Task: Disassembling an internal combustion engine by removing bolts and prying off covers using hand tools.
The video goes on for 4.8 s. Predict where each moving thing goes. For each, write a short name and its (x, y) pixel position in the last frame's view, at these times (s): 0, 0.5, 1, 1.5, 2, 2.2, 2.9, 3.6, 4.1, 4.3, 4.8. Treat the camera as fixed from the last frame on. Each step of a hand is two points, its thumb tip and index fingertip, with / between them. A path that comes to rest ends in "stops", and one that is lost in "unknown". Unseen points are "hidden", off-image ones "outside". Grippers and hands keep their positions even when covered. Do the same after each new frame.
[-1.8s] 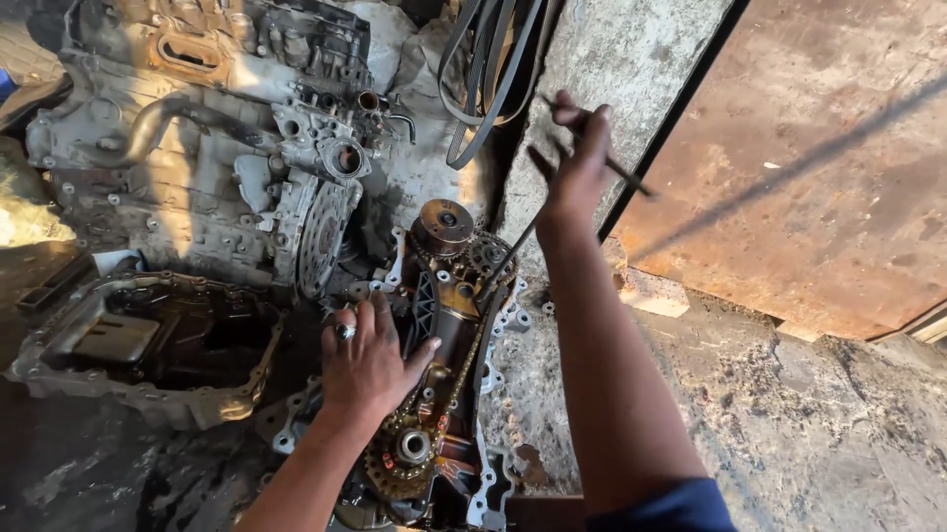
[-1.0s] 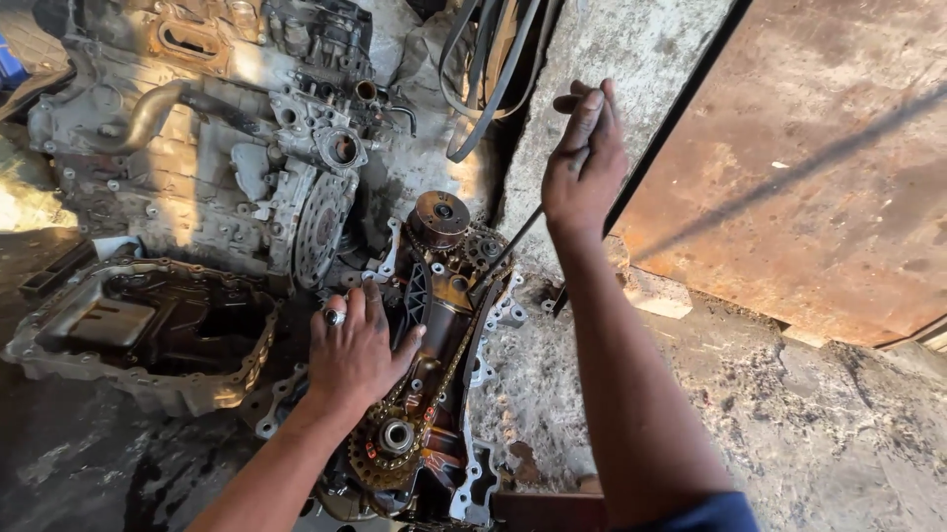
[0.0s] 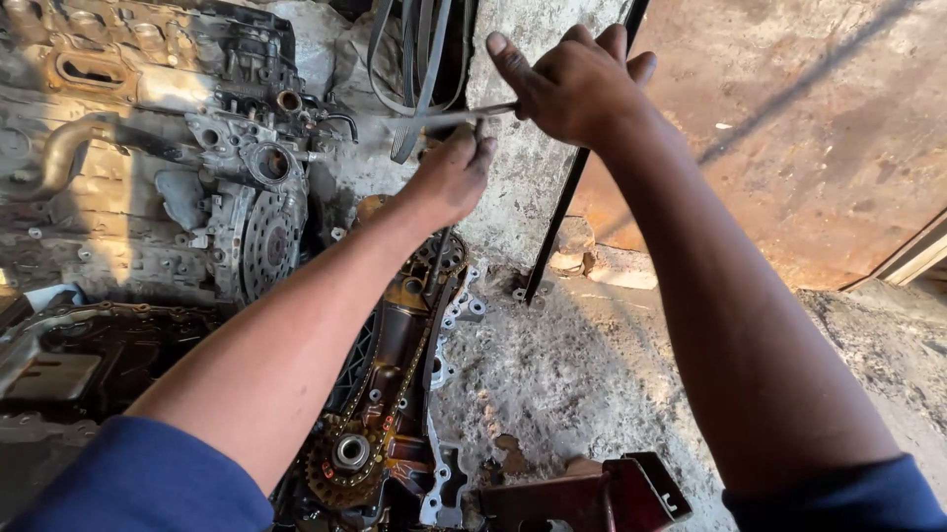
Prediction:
T-handle socket wrench: (465, 177) (482, 174) (479, 178) (471, 180) (468, 178) (484, 180) (470, 173) (466, 184) (481, 189) (485, 192) (474, 164)
left hand: (490, 146)/(493, 159) (503, 161)/(501, 134) (507, 158)/(497, 152) (502, 157)/(497, 160) (499, 153)/(494, 155) (515, 162)/(506, 177) (493, 161)/(489, 170) (481, 181)/(473, 191) (493, 209)/(455, 226) (497, 203)/(462, 229) (495, 155)/(474, 193)
right hand: (483, 51)/(521, 130) (472, 63)/(532, 141) (447, 63)/(475, 124) (450, 71)/(492, 150) (490, 81)/(521, 165) (477, 62)/(531, 142) (461, 66)/(491, 162) (504, 75)/(527, 132) (429, 283)/(443, 266) (426, 300)/(439, 286) (443, 280)/(452, 276)

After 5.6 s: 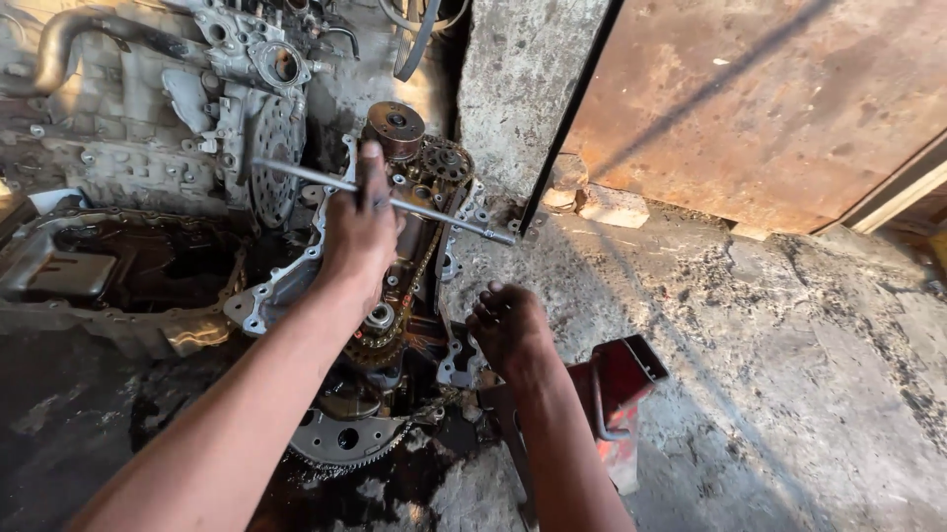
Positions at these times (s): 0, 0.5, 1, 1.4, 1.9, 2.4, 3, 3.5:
T-handle socket wrench: (355, 189) (287, 271) (235, 286) (237, 297) (257, 361) (292, 464) outside outside
long black timing chain guide: (448, 266) (444, 255) (457, 266) (479, 281) (460, 392) (455, 458) outside outside
left hand: (370, 151)/(405, 213) (284, 219)/(364, 275) (230, 231)/(324, 289) (238, 244)/(325, 300) (254, 308)/(328, 368) (277, 410)/(341, 466) outside outside
right hand: (489, 289)/(486, 287) (419, 289)/(438, 299) (442, 300)/(465, 297) (460, 311)/(478, 320) (449, 473)/(454, 475) outside outside outside

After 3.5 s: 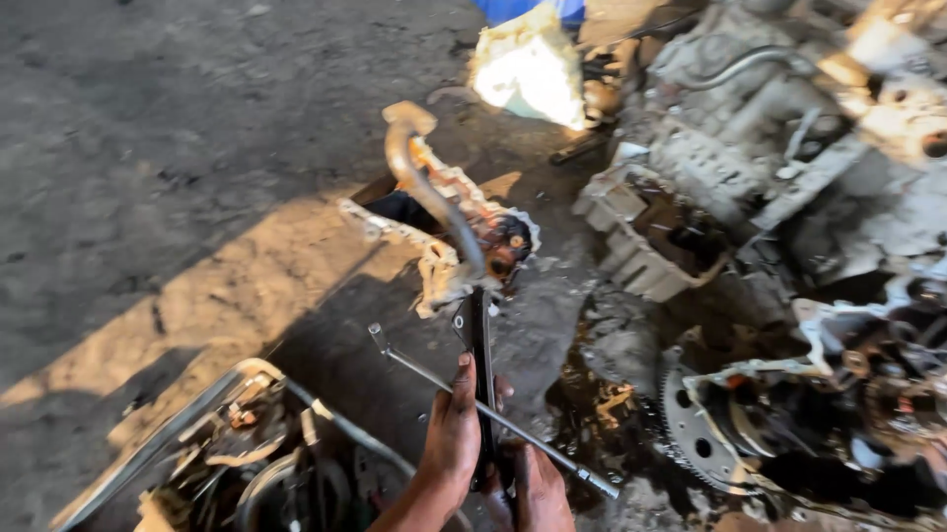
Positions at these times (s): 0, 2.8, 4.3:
T-handle socket wrench: (476, 405) (446, 400) outside
left hand: (462, 355)/(509, 398) (486, 391)/(498, 416) outside
right hand: (494, 471)/(497, 465) (480, 466)/(479, 445) outside

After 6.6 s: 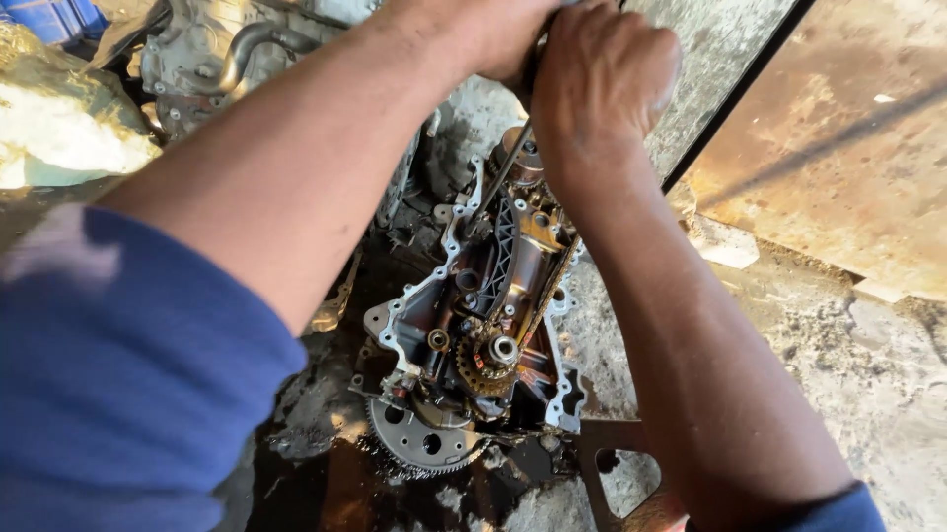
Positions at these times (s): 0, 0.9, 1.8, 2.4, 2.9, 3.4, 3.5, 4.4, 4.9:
T-handle socket wrench: (528, 126) (536, 112) (534, 92) (538, 88) (532, 90) (540, 90) (533, 93) (559, 73) (546, 105)
left hand: (550, 82)/(563, 37) (539, 80)/(531, 63) (537, 91)/(528, 84) (551, 88)/(533, 103) (518, 92)/(524, 98) (554, 107)/(539, 115) (536, 103)/(530, 113) (569, 92)/(563, 92) (538, 53)/outside
right hand: (595, 37)/(585, 75) (579, 50)/(583, 52) outside outside/(548, 16) outside/(579, 10) unknown

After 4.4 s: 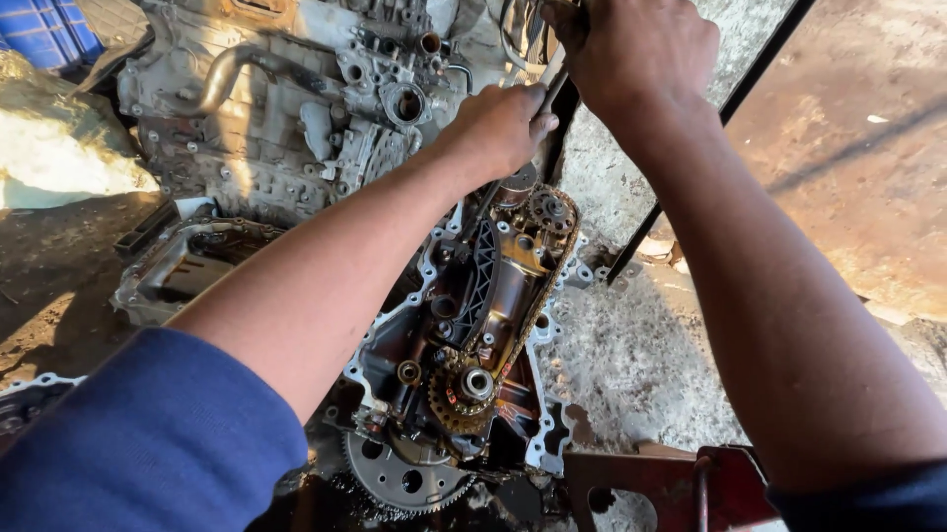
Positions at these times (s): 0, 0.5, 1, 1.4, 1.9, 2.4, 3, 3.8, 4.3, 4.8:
T-handle socket wrench: (540, 103) (526, 138) (539, 116) (543, 116) (537, 102) (559, 104) (561, 95) (562, 92) (520, 109) (561, 113)
left hand: (551, 123)/(546, 123) (515, 83)/(559, 4) (516, 52)/(558, 36) (524, 39)/(510, 62) (557, 152)/(517, 179) (570, 101)/(549, 126) (572, 120)/(569, 132) (558, 122)/(552, 138) (527, 121)/(535, 138) (540, 159)/(538, 170)
right hand: (558, 3)/(584, 11) (577, 47)/(580, 79) (582, 47)/(590, 85) (579, 41)/(585, 57) outside (493, 30)/(516, 15) outside/(553, 3) outside/(573, 8) outside (591, 20)/(593, 30)

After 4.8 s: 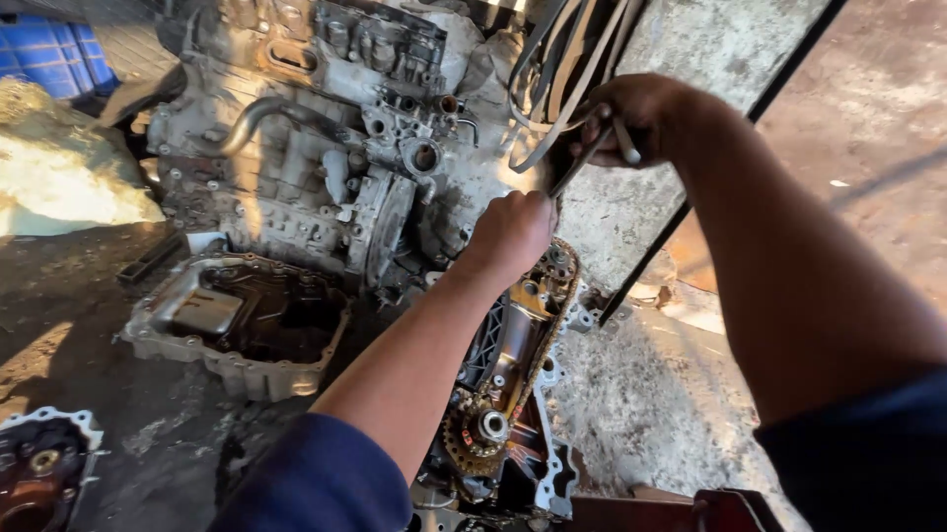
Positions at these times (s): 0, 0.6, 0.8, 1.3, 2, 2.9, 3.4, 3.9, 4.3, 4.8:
T-handle socket wrench: (559, 186) (528, 185) (522, 163) (551, 175) (539, 180) (552, 190) (552, 192) (555, 189) (546, 192) (546, 186)
left hand: (538, 223)/(536, 233) (524, 205)/(510, 228) (520, 208)/(509, 230) (524, 233)/(511, 246) (519, 247)/(506, 264) (491, 276)/(488, 268) (482, 279)/(484, 264) (482, 279)/(485, 267) (485, 275)/(484, 266) (486, 271)/(485, 265)
right hand: (587, 111)/(589, 121) (567, 75)/(553, 64) (623, 66)/(589, 89) (526, 77)/(567, 99) (593, 77)/(590, 86) (610, 71)/(617, 100) (583, 69)/(575, 79) (569, 94)/(545, 100) (573, 97)/(563, 78) (602, 65)/(590, 81)

